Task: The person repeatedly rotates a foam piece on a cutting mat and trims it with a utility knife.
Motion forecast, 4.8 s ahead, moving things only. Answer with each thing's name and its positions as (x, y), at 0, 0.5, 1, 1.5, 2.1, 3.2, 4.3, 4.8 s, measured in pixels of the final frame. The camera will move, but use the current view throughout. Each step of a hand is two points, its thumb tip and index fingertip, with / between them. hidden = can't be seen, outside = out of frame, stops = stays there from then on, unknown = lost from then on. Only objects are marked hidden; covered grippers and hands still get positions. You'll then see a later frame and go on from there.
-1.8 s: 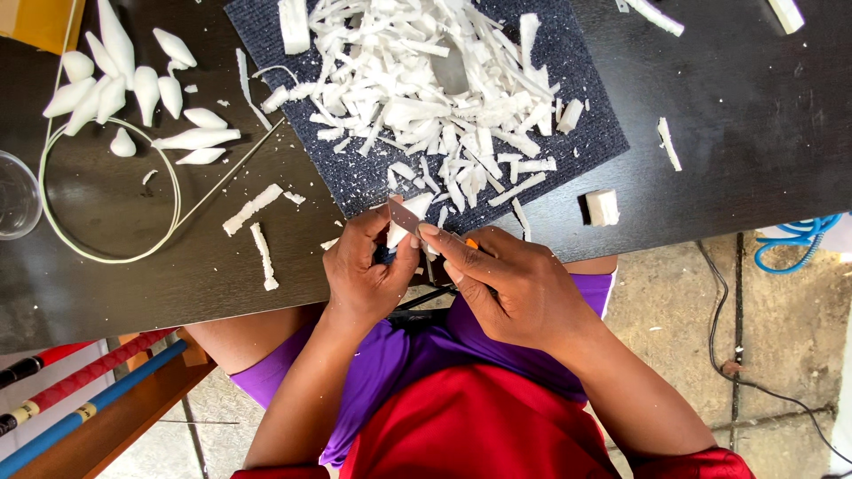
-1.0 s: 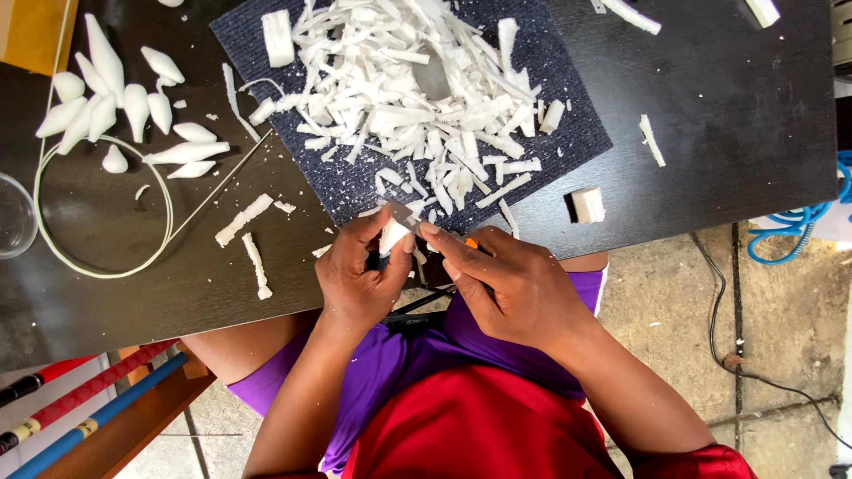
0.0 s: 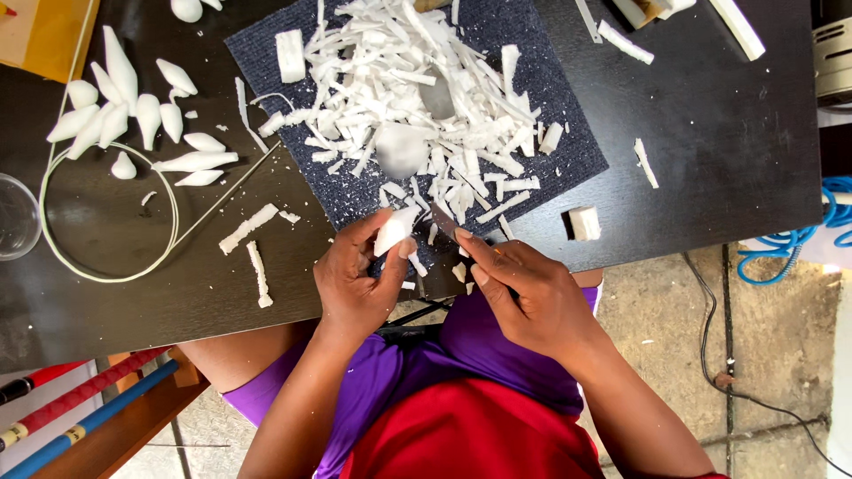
small tapered white foam piece: (395, 230) (399, 231) (398, 234) (397, 244) (395, 244) (384, 219) (376, 213) (387, 223)
orange and black utility knife: (487, 254) (460, 269) (458, 262) (461, 257) (466, 253) (478, 253) (461, 165) (440, 205)
left hand: (400, 243)/(381, 210) (394, 248)/(374, 220) (396, 248)/(374, 221) (407, 249)/(383, 227) (403, 249)/(381, 226) (387, 237)/(370, 214) (371, 237)/(353, 208) (391, 243)/(372, 211)
right hand: (480, 272)/(457, 240) (449, 283)/(425, 247) (446, 277)/(419, 246) (449, 274)/(422, 242) (451, 268)/(425, 237) (481, 260)/(466, 209) (430, 196)/(417, 178) (413, 238)/(404, 209)

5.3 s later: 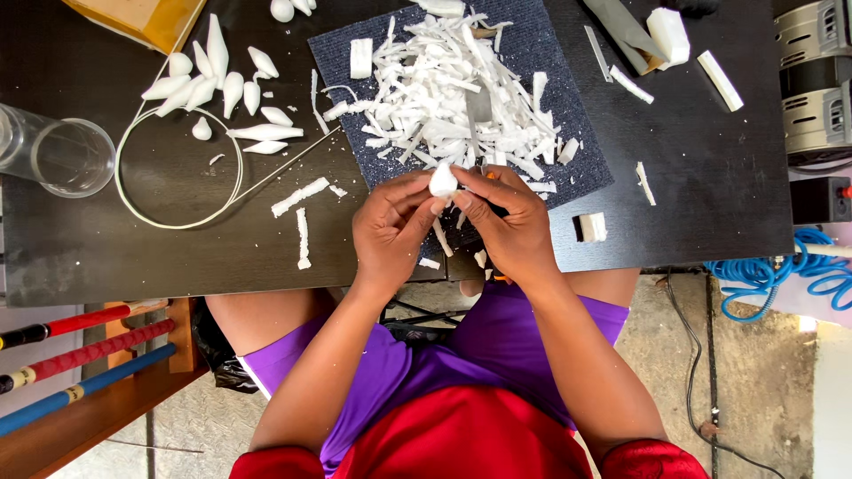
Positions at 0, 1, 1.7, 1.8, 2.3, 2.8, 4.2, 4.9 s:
small tapered white foam piece: (442, 182) (436, 170) (444, 167) (444, 167) (443, 167) (445, 167) (425, 156) (427, 172)
orange and black utility knife: (486, 180) (474, 198) (475, 213) (476, 216) (475, 221) (478, 220) (482, 189) (482, 192)
left hand: (436, 201)/(421, 181) (431, 191)/(414, 171) (412, 211)/(428, 215) (436, 271)/(445, 282) (444, 471)/outside (414, 415)/(474, 425) (420, 171)/(420, 144) (419, 177)/(418, 155)
right hand: (461, 194)/(459, 165) (451, 183)/(452, 160) (457, 182)/(449, 169) (457, 182)/(449, 171) (456, 181)/(449, 169) (459, 181)/(451, 168) (474, 175)/(474, 133) (468, 203)/(461, 157)

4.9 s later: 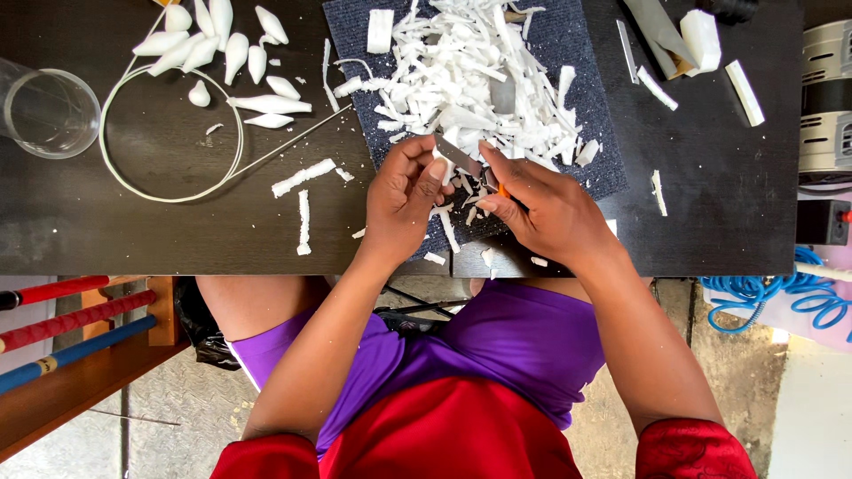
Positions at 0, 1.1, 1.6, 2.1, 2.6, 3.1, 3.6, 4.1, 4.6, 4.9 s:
orange and black utility knife: (502, 190) (495, 193) (510, 195) (498, 195) (499, 196) (516, 197) (502, 193) (522, 199) (506, 189) (511, 190)
left hand: (434, 167)/(434, 142) (445, 179)/(436, 165) (449, 176)/(436, 156) (447, 176)/(440, 155) (449, 178)/(440, 155) (446, 178)/(435, 153) (447, 178)/(437, 159) stops
right hand: (486, 200)/(483, 150) (480, 194)/(476, 160) (497, 193)/(490, 161) (483, 196)/(476, 165) (485, 196)/(479, 166) (502, 197)/(496, 167) (487, 195)/(481, 163) (509, 199)/(505, 169) (488, 190)/(486, 159) (496, 193)/(492, 162)

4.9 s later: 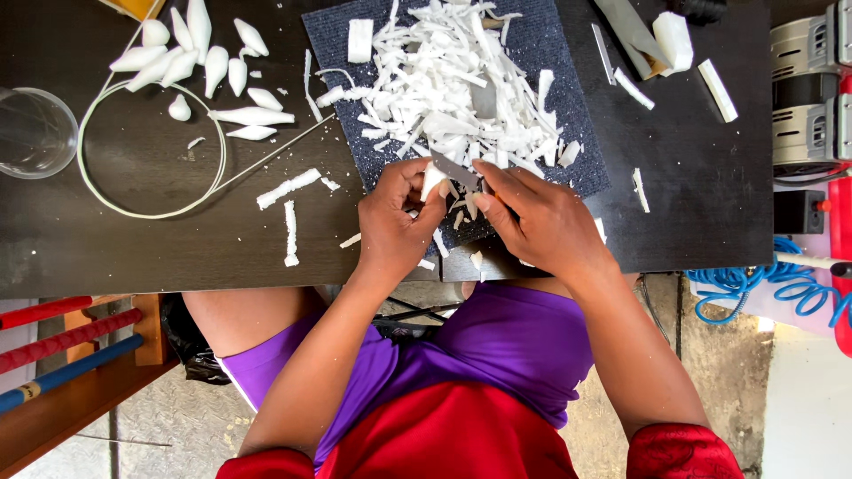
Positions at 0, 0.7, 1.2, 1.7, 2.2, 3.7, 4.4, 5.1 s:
orange and black utility knife: (495, 194) (494, 200) (513, 198) (525, 205) (492, 210) stops
right hand: (481, 198)/(476, 167) (477, 203)/(472, 173) (497, 198)/(492, 166) (525, 185)/(501, 164) (464, 185)/(454, 152) (472, 206)/(475, 166) (466, 201)/(464, 164) (467, 203)/(472, 163)

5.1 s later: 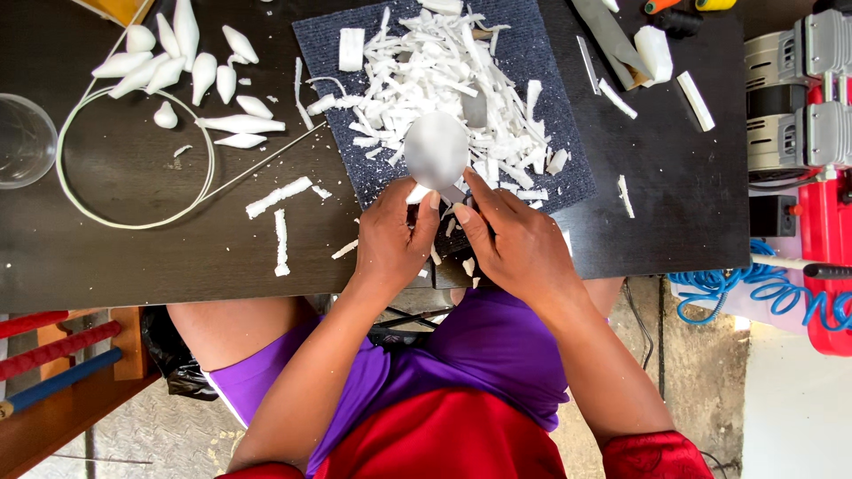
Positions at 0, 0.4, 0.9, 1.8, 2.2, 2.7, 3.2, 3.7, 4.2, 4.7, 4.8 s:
small tapered white foam piece: (418, 192) (415, 190) (423, 193) (424, 190) (424, 191) (425, 186) (430, 188) (438, 184) (444, 191) (437, 184) (438, 186)
orange and black utility knife: (479, 218) (486, 217) (486, 215) (488, 225) (481, 216) (499, 221) (491, 204) (508, 223) (515, 174) (515, 194) (503, 195)
left hand: (429, 196)/(426, 184) (428, 189)/(428, 178) (437, 196)/(432, 184) (433, 192)/(432, 178) (434, 194)/(431, 180) (433, 192)/(429, 178) (436, 192)/(430, 182) (438, 196)/(432, 168) (446, 202)/(443, 180) (429, 198)/(443, 196) (424, 200)/(440, 199)
right hand: (462, 212)/(465, 172) (469, 212)/(474, 174) (468, 207)/(474, 167) (472, 223)/(471, 186) (464, 210)/(468, 172) (481, 220)/(488, 182) (472, 200)/(480, 164) (490, 210)/(478, 176) (472, 164)/(489, 123) (466, 195)/(480, 140) (453, 202)/(469, 142)

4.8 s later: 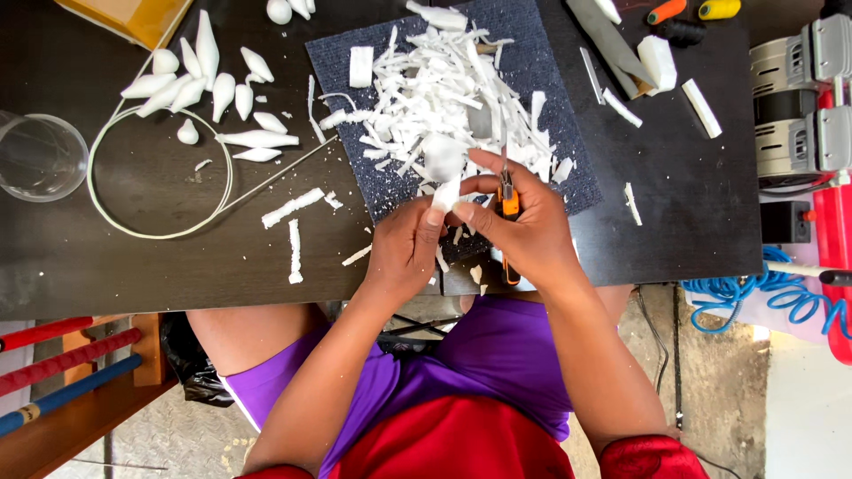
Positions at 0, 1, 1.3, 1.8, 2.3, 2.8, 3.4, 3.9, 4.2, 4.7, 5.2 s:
small tapered white foam piece: (446, 194) (439, 176) (444, 164) (461, 134) (447, 50) (447, 52) (443, 51) (444, 60) (448, 75) stops
orange and black utility knife: (509, 202) (510, 211) (526, 217) (537, 226) (523, 129) (515, 94) (502, 104) (548, 86) (548, 63) (517, 88) (500, 93)
left hand: (432, 207)/(448, 206) (443, 196)/(421, 164) (453, 180)/(427, 150) (453, 163)/(439, 121) (429, 62)/(446, 43) (430, 63)/(440, 44) (432, 63)/(432, 35) (439, 75)/(435, 54) (443, 84)/(435, 63) (446, 89)/(434, 58) (448, 92)/(445, 65)
right hand: (460, 209)/(475, 151) (466, 216)/(474, 160) (483, 215)/(488, 165) (506, 218)/(489, 182) (506, 96)/(484, 66) (491, 86)/(467, 43) (477, 106)/(458, 59) (558, 70)/(509, 39) (545, 62)/outside (528, 82)/(490, 52) (508, 90)/(474, 49)

